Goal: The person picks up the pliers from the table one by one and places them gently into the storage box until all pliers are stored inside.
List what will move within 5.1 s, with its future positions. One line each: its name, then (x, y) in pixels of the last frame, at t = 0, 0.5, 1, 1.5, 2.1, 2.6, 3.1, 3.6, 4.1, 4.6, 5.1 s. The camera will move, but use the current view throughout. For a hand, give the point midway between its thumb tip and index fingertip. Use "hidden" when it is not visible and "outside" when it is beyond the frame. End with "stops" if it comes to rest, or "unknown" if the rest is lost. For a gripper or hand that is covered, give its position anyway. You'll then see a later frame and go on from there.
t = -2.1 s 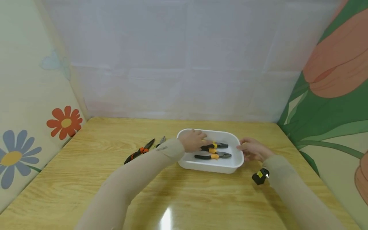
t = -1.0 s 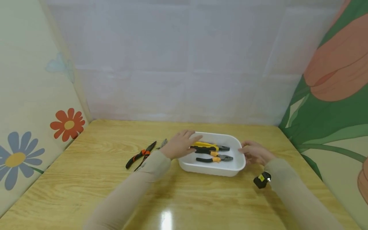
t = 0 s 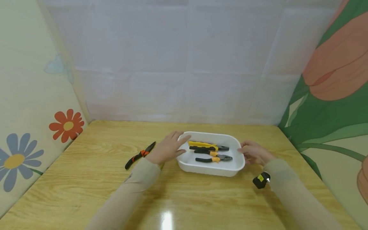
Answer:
red and black needle-nose pliers: (142, 154) (142, 154) (142, 154) (142, 154) (142, 154) (146, 153) (145, 151) (144, 151) (144, 151) (143, 148) (146, 143)
left hand: (191, 145) (183, 146) (173, 145) (160, 148) (152, 152) (149, 158) (149, 160) (149, 161) (149, 159) (148, 156) (149, 151)

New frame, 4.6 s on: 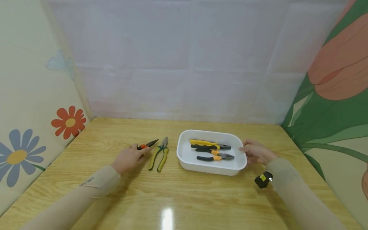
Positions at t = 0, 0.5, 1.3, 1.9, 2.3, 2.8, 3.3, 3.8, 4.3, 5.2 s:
red and black needle-nose pliers: (143, 147) (145, 143) (147, 140) (153, 139) (157, 137) (163, 139) (167, 140) (171, 141) (175, 142) (189, 145)
left hand: (149, 154) (150, 149) (152, 146) (159, 145) (163, 145) (166, 148) (170, 148) (175, 150) (179, 150) (192, 153)

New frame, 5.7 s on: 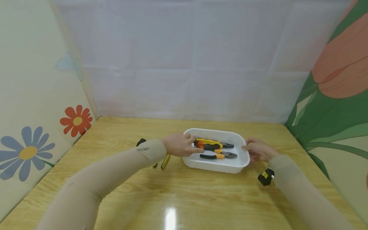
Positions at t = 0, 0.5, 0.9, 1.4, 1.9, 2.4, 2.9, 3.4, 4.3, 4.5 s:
red and black needle-nose pliers: (199, 145) (205, 147) (213, 149) (217, 154) (217, 160) (213, 158) stops
green and yellow pliers: (164, 162) (164, 162) (164, 162) (164, 162) (164, 162) (164, 162) (164, 162) (164, 162) (164, 144) (163, 145)
left hand: (202, 153) (208, 156) (216, 156) (221, 163) (219, 162) (212, 153) (201, 146) (185, 144) (176, 154) (175, 155)

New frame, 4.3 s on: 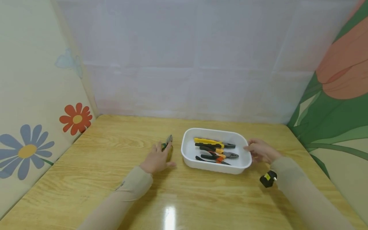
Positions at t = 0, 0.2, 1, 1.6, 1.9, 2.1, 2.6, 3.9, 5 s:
green and yellow pliers: (165, 146) (165, 146) (166, 146) (164, 145) (164, 144) (165, 143) (164, 139) (180, 135) (193, 136)
left hand: (176, 154) (176, 154) (174, 153) (171, 150) (170, 148) (170, 148) (169, 145) (184, 142) (197, 142)

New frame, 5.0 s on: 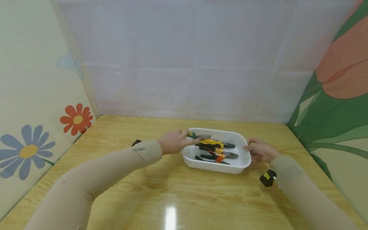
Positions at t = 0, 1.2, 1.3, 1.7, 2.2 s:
green and yellow pliers: (192, 135) (210, 141) (211, 142) (217, 149) hidden
left hand: (196, 142) (212, 148) (213, 149) (221, 153) unknown

